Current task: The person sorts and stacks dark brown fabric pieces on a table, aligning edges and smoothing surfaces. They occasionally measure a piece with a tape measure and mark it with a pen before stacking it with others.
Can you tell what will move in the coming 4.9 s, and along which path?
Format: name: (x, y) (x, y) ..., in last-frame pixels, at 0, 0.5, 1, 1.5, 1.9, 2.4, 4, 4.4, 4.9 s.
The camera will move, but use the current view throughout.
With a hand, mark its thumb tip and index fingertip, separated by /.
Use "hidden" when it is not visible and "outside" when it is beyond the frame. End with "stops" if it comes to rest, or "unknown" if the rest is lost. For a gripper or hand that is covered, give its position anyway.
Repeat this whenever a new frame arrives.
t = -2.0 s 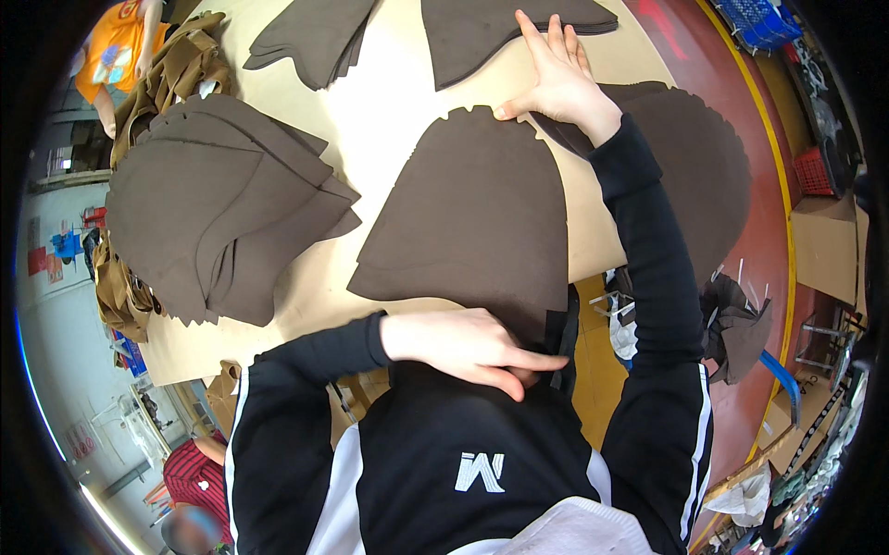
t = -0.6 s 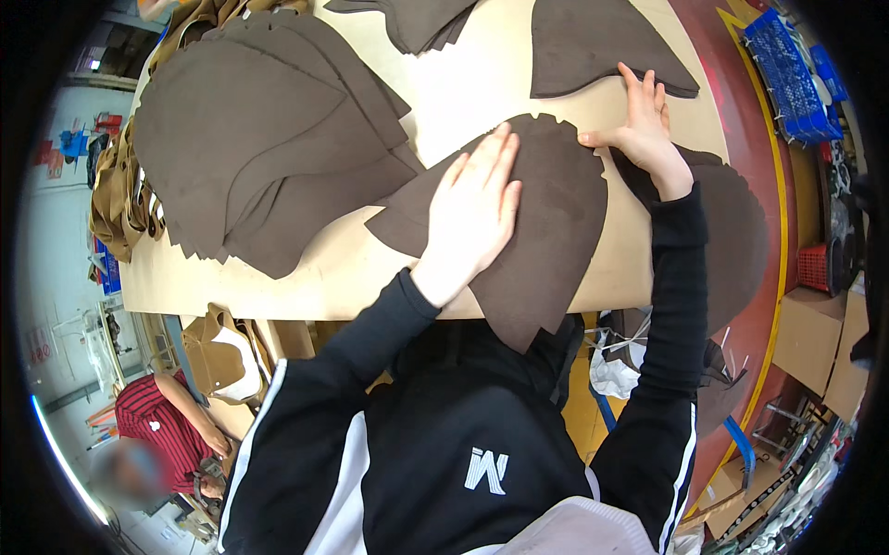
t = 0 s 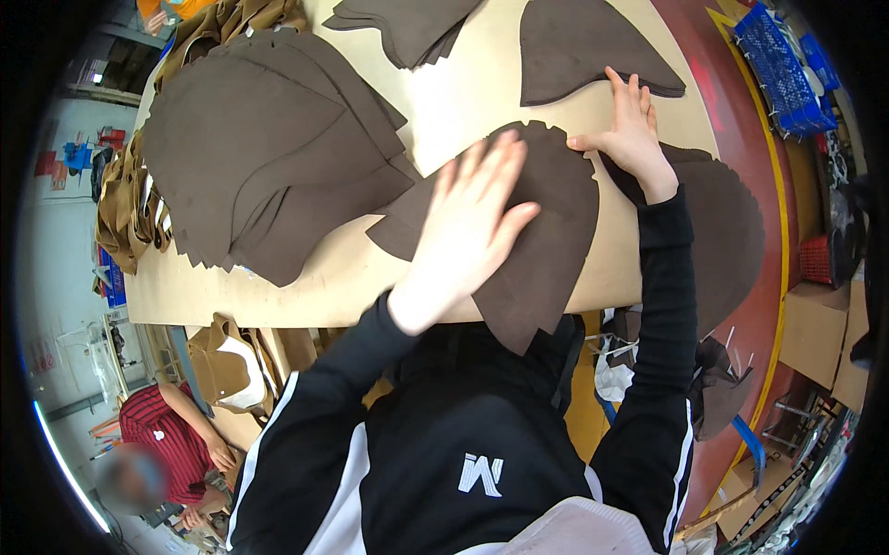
dark brown notched fabric piece: (517, 222) (517, 222) (517, 222) (517, 222) (517, 222) (517, 222) (525, 139) (507, 138) (513, 195)
left hand: (523, 208)/(511, 149) (492, 309)/(525, 256) (555, 269)/(575, 199) (490, 318)/(495, 282) (492, 309)/(497, 279) (490, 304)/(495, 278) (417, 142)/(438, 99) (396, 159)/(427, 110) (474, 169)/(476, 137)
right hand: (569, 142)/(609, 66) (570, 144)/(609, 66) (570, 143)/(612, 66) (496, 239)/(471, 197) (564, 152)/(545, 120) (500, 261)/(490, 213) (614, 178)/(604, 142) (599, 185)/(600, 143) (631, 198)/(663, 159)

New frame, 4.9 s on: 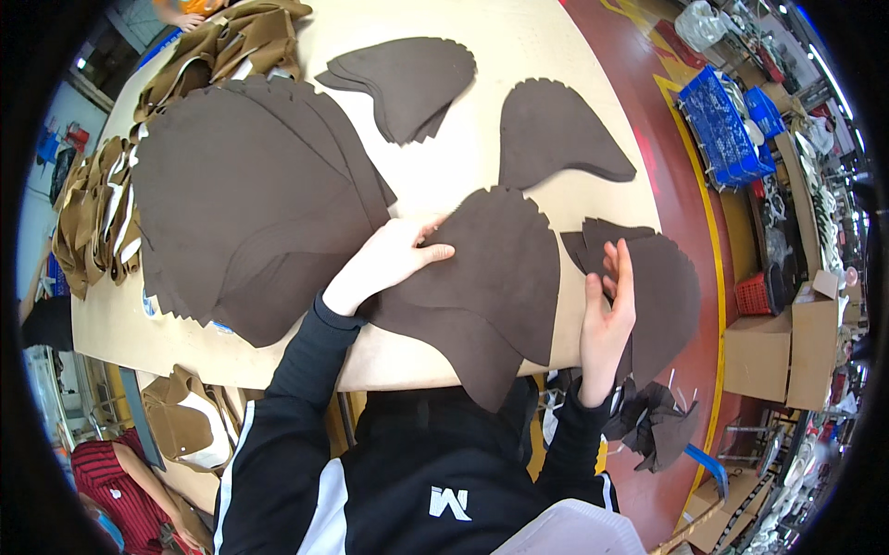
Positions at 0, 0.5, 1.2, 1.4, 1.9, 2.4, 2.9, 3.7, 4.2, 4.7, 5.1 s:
dark brown notched fabric piece: (486, 271) (485, 276) (485, 276) (488, 276) (443, 126) (262, 206) stops
dark brown notched fabric piece: (658, 294) (658, 294) (658, 294) (658, 294) (658, 294) (648, 335) (490, 305) (499, 304) (492, 307) stops
left hand: (455, 246)/(455, 215) (442, 240)/(443, 215) (443, 240)/(444, 219) (440, 243)/(446, 222) (355, 163)/(344, 128) (463, 265)/(478, 251) (468, 242)/(473, 263) (472, 248)/(475, 224) (453, 251)/(470, 223) (464, 258)/(479, 233) (465, 262)/(475, 238)
right hand: (593, 274)/(620, 240) (462, 318)/(477, 247) (448, 351)/(461, 272) (444, 404)/(426, 353) (453, 390)/(493, 332) (722, 388)/(734, 369) (526, 412)/(510, 379) (478, 436)/(464, 391) (524, 318)/(545, 252) (451, 421)/(427, 367) (438, 427)/(435, 366)

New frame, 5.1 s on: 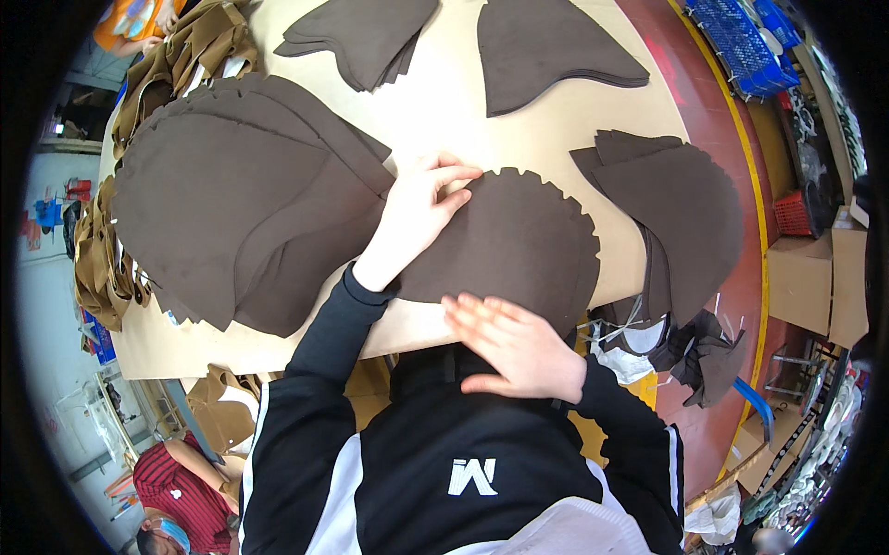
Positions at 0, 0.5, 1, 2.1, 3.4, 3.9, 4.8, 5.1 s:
dark brown notched fabric piece: (500, 250) (501, 248) (226, 194) (238, 206) hidden hidden hidden hidden
dark brown notched fabric piece: (683, 211) (683, 211) (675, 207) (519, 234) (368, 184) (234, 204) stops
dark brown notched fabric piece: hidden hidden hidden (696, 214) (696, 214) (714, 229) (554, 247) (552, 248)
left hand: (469, 200)/(475, 173) (476, 220)/(478, 169) (159, 221)/(143, 200) (477, 215)/(478, 173) (268, 196)/(252, 170) (455, 315)/(482, 293) (459, 252)/(458, 213) (463, 249)/(461, 211)
right hand: (462, 384)/(451, 319) (497, 375)/(492, 317) (674, 250)/(713, 247) (536, 228)/(567, 162) (683, 243)/(719, 212) (735, 254)/(762, 248) (475, 395)/(457, 322) (547, 252)/(568, 178)

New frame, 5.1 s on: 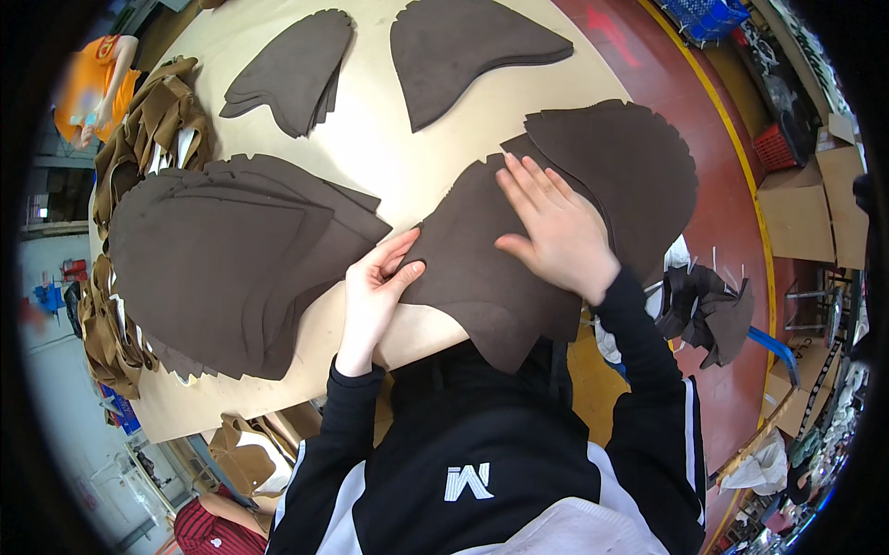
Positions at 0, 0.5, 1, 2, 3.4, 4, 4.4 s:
dark brown notched fabric piece: (500, 247) (500, 247) (500, 247) (500, 247) (500, 247) (499, 246) (367, 224)
left hand: (422, 266)/(413, 229) (417, 268)/(407, 233) (416, 264)/(408, 228) (364, 238)/(388, 221) (375, 238)/(388, 218) (414, 258)/(410, 228) (278, 282)/(259, 254)
right hand: (502, 250)/(504, 172) (491, 271)/(491, 191) (479, 252)/(480, 171) (455, 316)/(437, 238) (504, 300)/(507, 230) (566, 304)/(584, 276) (475, 274)/(463, 206)

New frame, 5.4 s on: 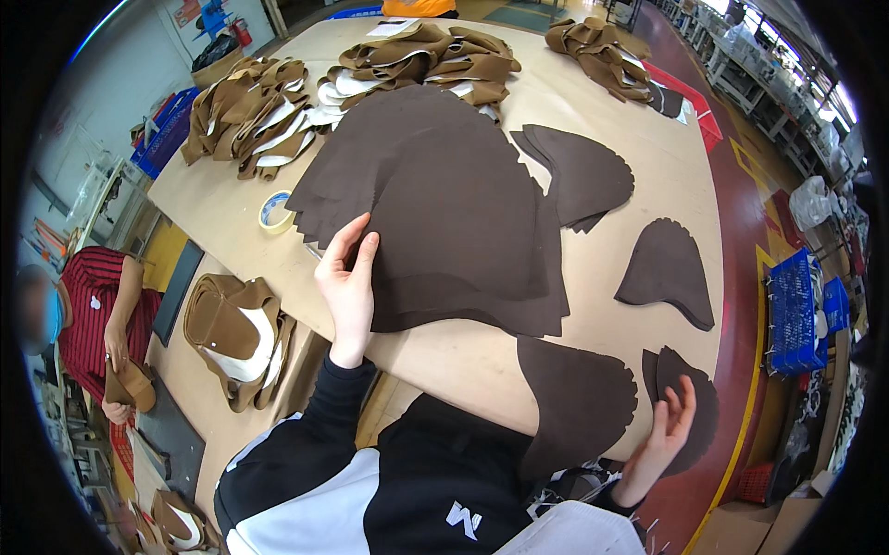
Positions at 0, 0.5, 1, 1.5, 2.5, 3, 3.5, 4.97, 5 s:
dark brown notched fabric piece: (576, 395) (576, 395) (576, 395) (576, 395) (576, 395) (524, 383) (528, 372) hidden hidden
stack of dark brown fabric pieces: (688, 402) (688, 402) (687, 414) (727, 428) (692, 417) (622, 410) (649, 401) (623, 403) (638, 399)
left hand: (373, 234)/(365, 214) (514, 312)/(524, 292) (549, 422)/(577, 398) (550, 416)/(581, 396) (561, 397)/(585, 347) (569, 368)/(585, 354) (574, 362)/(588, 345) (578, 389)/(594, 359) (580, 389)/(598, 359)
right hand: (661, 404)/(685, 380) (716, 468)/(731, 475) (680, 448)/(704, 449) (703, 467)/(729, 468) (717, 456)/(738, 460) (630, 452)/(664, 439) (646, 459)/(675, 448) (626, 418)/(680, 402) (638, 418)/(697, 403)

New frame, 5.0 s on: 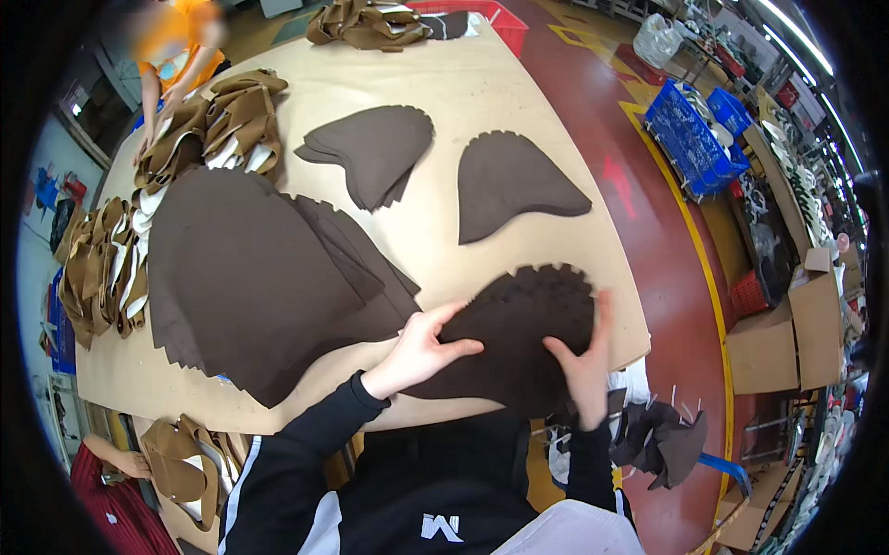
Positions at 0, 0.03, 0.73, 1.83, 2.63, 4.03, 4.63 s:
dark brown notched fabric piece: (243, 277) (243, 277) (243, 277) (243, 277) (243, 277) (243, 277) (493, 258)
stack of dark brown fabric pieces: (517, 340) (527, 330) (565, 319) (560, 308) (545, 281) (522, 258) hidden
left hand: (479, 343)/(479, 305) (480, 343)/(480, 305) (524, 310)/(525, 264) (497, 380)/(532, 315) (511, 344)/(522, 306) (493, 272)/(521, 291) (469, 272)/(509, 303)
right hand: (553, 338)/(601, 291) (564, 332)/(620, 283) (657, 387)/(645, 303) (599, 293)/(623, 262) (551, 297)/(601, 254) (339, 265)/(358, 221) (569, 239)/(571, 218)

